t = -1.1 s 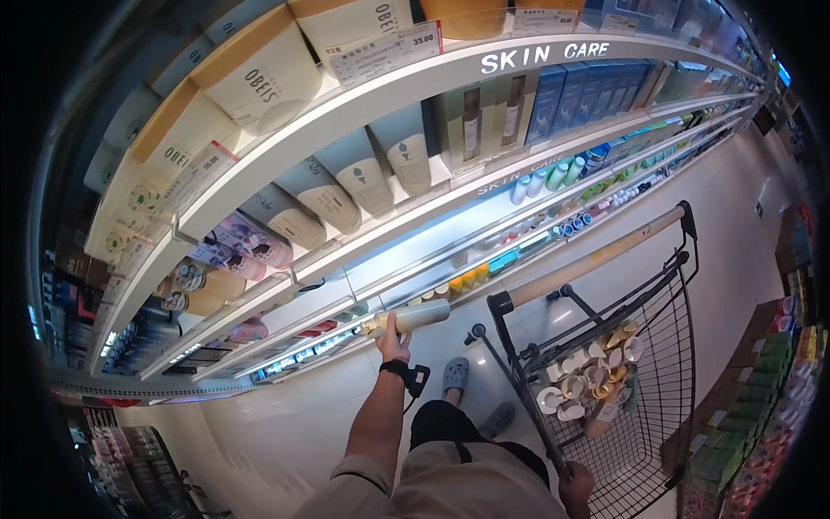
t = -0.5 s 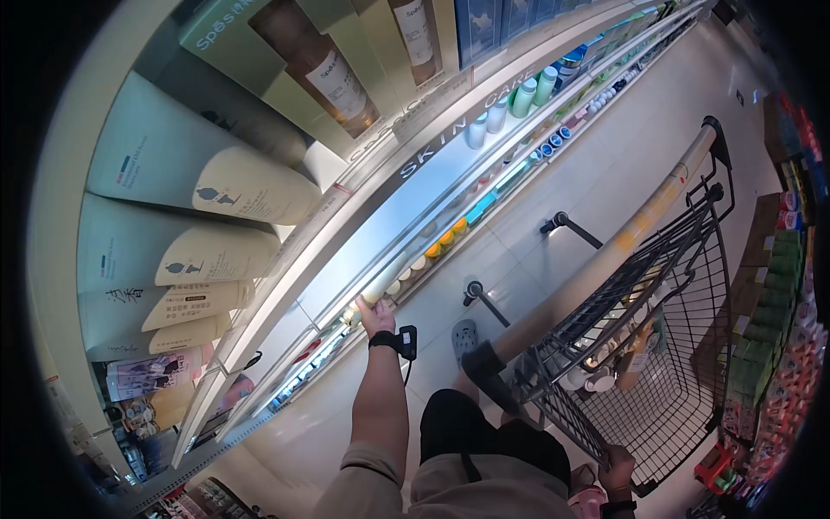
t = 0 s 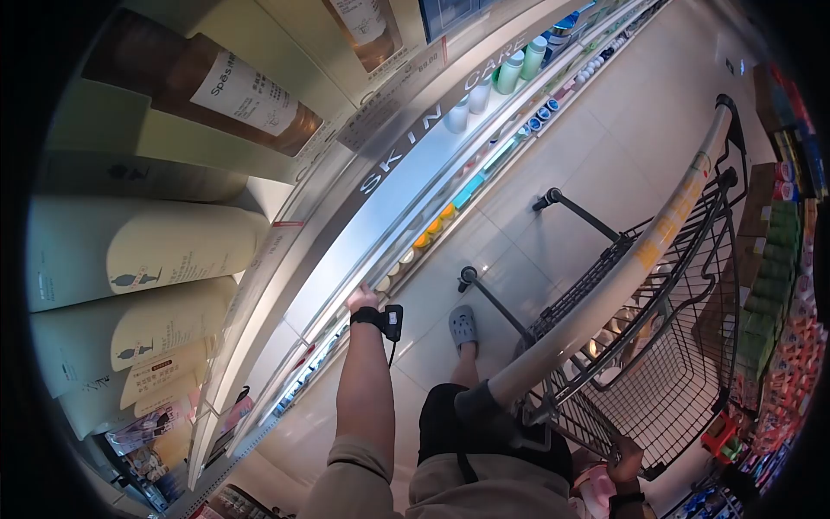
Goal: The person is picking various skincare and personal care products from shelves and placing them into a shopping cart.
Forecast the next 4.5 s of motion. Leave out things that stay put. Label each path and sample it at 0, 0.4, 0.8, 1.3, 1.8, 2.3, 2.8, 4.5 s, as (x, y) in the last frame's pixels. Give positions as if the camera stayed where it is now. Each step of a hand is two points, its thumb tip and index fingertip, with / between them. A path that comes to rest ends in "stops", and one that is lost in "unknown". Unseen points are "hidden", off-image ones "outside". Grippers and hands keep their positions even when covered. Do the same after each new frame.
left hand: (348, 274)/(348, 274) (372, 246)/(364, 249) (392, 236)/(378, 243) (370, 242)/(366, 235) (392, 317)/(389, 313) (428, 369)/(429, 366) (464, 392)/(464, 388) outside
right hand: (612, 448)/(614, 440) (612, 448)/(615, 437) (614, 448)/(616, 439) (612, 450)/(616, 443) (632, 440)/(634, 435) (636, 448)/(641, 440) (683, 433)/(684, 413) (634, 360)/(637, 353)

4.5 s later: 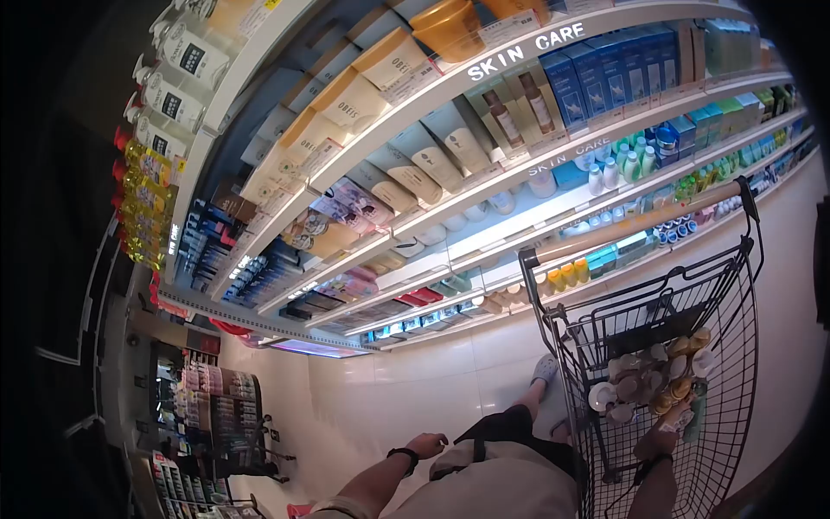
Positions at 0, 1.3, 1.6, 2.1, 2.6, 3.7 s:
pink pump bottle with white label: (672, 420) (603, 414) (601, 404) (591, 412) (572, 424) (528, 434)
left hand: (442, 446)/(446, 441) (554, 393)/(567, 406) (549, 413)/(570, 401) (536, 382)/(560, 400) (537, 412)/(539, 410) (487, 432)/(485, 442)
right hand: (650, 436)/(656, 434) (600, 455)/(634, 426) (583, 444)/(624, 423) (587, 448)/(626, 423) (569, 451)/(600, 430) (531, 461)/(544, 432)

